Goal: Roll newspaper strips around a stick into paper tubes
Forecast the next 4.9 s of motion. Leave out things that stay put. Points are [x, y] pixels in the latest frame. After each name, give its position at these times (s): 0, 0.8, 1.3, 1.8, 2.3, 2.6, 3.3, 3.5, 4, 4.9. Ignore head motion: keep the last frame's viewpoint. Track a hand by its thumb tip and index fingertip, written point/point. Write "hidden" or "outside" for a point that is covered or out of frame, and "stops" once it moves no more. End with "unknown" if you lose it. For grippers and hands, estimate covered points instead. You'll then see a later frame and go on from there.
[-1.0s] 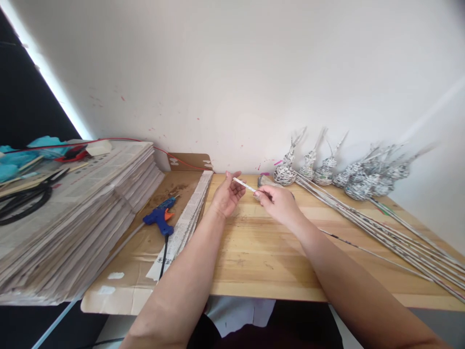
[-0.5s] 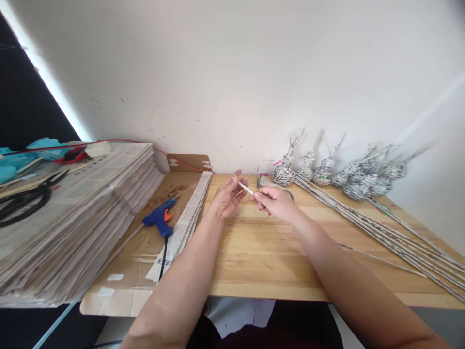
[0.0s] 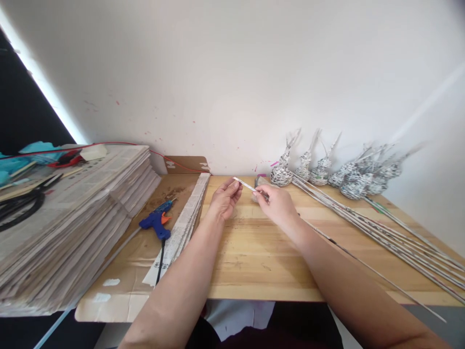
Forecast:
rolled newspaper tube: [328, 239] [327, 243] [295, 207] [425, 259] [386, 235] hidden hidden hidden hidden hidden
bundle of paper tubes: [374, 231] [374, 231] [374, 231] [374, 231] [374, 231] [402, 244] [395, 236] [394, 237] [353, 223] [353, 223]
left hand: [238, 184]/[236, 179] [240, 184]/[237, 174] [222, 179]/[218, 174] [239, 189]/[239, 185] [246, 188]/[245, 188] [249, 188]/[246, 189] [249, 191]/[246, 190] [246, 186]/[245, 192] [232, 182]/[240, 188] [181, 230]/[181, 216]
right hand: [255, 193]/[254, 193] [252, 194]/[250, 202] [263, 194]/[261, 196] [350, 204]/[345, 205] [324, 189]/[317, 190] [321, 202]/[330, 191] [333, 199]/[333, 199] [314, 192]/[311, 191] [239, 209]/[237, 209] [238, 207]/[237, 210]

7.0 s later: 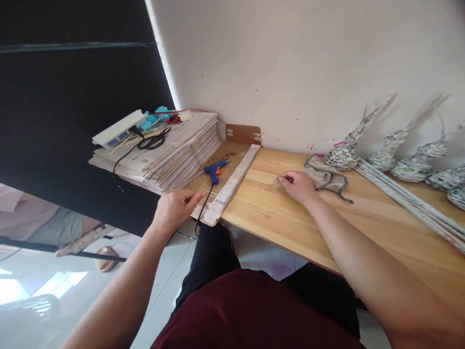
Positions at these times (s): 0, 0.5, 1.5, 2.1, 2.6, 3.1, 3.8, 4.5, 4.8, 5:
long newspaper strip with black headline: hidden hidden hidden hidden hidden [231, 178] [291, 181] [298, 191] [287, 189] [278, 189]
stack of newspaper strips: [234, 181] [234, 182] [234, 181] [246, 177] stops
left hand: [202, 196]/[200, 200] [219, 211]/[220, 201] [220, 201]/[219, 199] [249, 154]/[252, 150] [252, 151]/[255, 146] [262, 139]/[260, 140] [291, 124]/[286, 125] [299, 179]/[292, 177] [289, 180]/[285, 175] [277, 177]/[278, 173]
right hand: [280, 178]/[279, 181] [280, 178]/[278, 180] [279, 178]/[278, 181] [280, 178]/[278, 181] [280, 178]/[278, 180] [281, 173]/[279, 179] [292, 163]/[281, 174] [296, 162]/[293, 167] [301, 159]/[291, 169] [294, 163]/[288, 169]

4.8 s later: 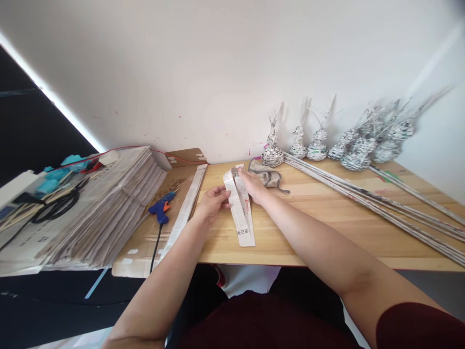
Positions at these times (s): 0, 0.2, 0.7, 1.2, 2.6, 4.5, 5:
newspaper strip with red logo: [248, 207] [251, 215] [262, 217] [217, 207] [193, 217] stops
left hand: [233, 192]/[230, 188] [222, 193]/[223, 189] [232, 187]/[228, 188] [210, 184]/[206, 188] [223, 190]/[223, 179] unknown
right hand: [236, 169]/[233, 180] [232, 174]/[231, 181] [228, 190]/[230, 186] [231, 179]/[231, 181] [231, 185]/[230, 183] [225, 216]/[214, 223] [228, 195]/[219, 203]

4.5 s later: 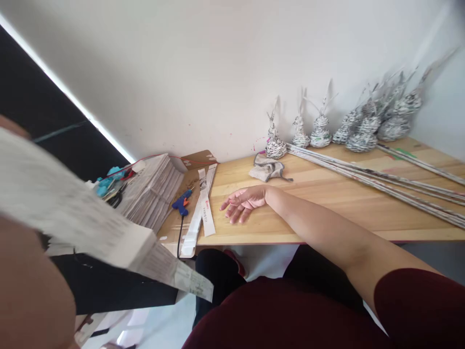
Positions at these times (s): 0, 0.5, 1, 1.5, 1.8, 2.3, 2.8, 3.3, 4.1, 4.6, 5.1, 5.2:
long newspaper strip with black headline: hidden hidden [216, 220] [238, 220] [244, 222] [247, 214] [244, 203] [246, 205] [254, 212] stops
grey cloth rag: [267, 170] [267, 170] [267, 170] [267, 170] [267, 170] [267, 170] [267, 170] [257, 164] [262, 167] [252, 161] [250, 165] [251, 165]
right hand: [230, 202]/[223, 210] [232, 185]/[226, 194] [232, 185]/[226, 192] [234, 194]/[224, 193] [232, 177]/[227, 190] [231, 181]/[230, 195] [231, 176]/[230, 198] [251, 171]/[260, 167] [262, 161]/[264, 169] [261, 168]/[263, 165] [262, 177]/[264, 180] [263, 177]/[267, 180]

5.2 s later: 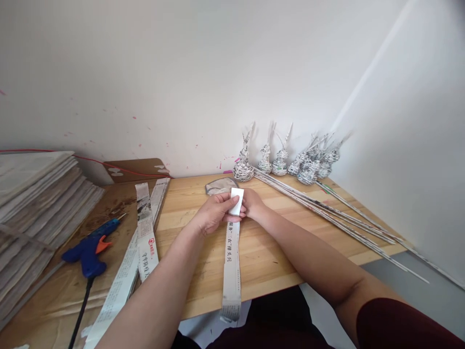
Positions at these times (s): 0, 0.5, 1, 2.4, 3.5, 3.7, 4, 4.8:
left hand: [242, 197]/[244, 200] [242, 197]/[243, 200] [243, 198]/[244, 202] [231, 187]/[231, 195] [236, 192]/[236, 198] [236, 193]/[236, 198] stops
right hand: [234, 202]/[238, 207] [232, 190]/[233, 187] [233, 195]/[236, 201] [231, 189]/[228, 193] [230, 189]/[230, 192] [230, 189]/[231, 193] [230, 189]/[233, 192] [230, 191]/[226, 192]

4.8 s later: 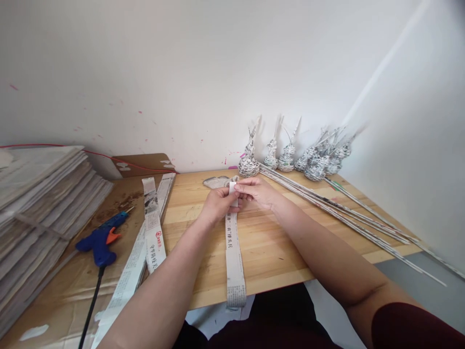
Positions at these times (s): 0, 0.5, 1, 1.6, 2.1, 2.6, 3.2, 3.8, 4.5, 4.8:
left hand: [244, 191]/[243, 196] [246, 193]/[243, 202] [249, 194]/[246, 201] [249, 195]/[247, 202] [251, 197]/[248, 203] [250, 196]/[249, 203] [252, 199]/[251, 206] [253, 199]/[251, 207] stops
right hand: [235, 187]/[231, 188] [232, 185]/[238, 189] [234, 183]/[238, 187] [236, 183]/[240, 187] [235, 183]/[243, 186] [236, 185]/[237, 188] [237, 183]/[236, 187] [237, 183]/[243, 188] stops

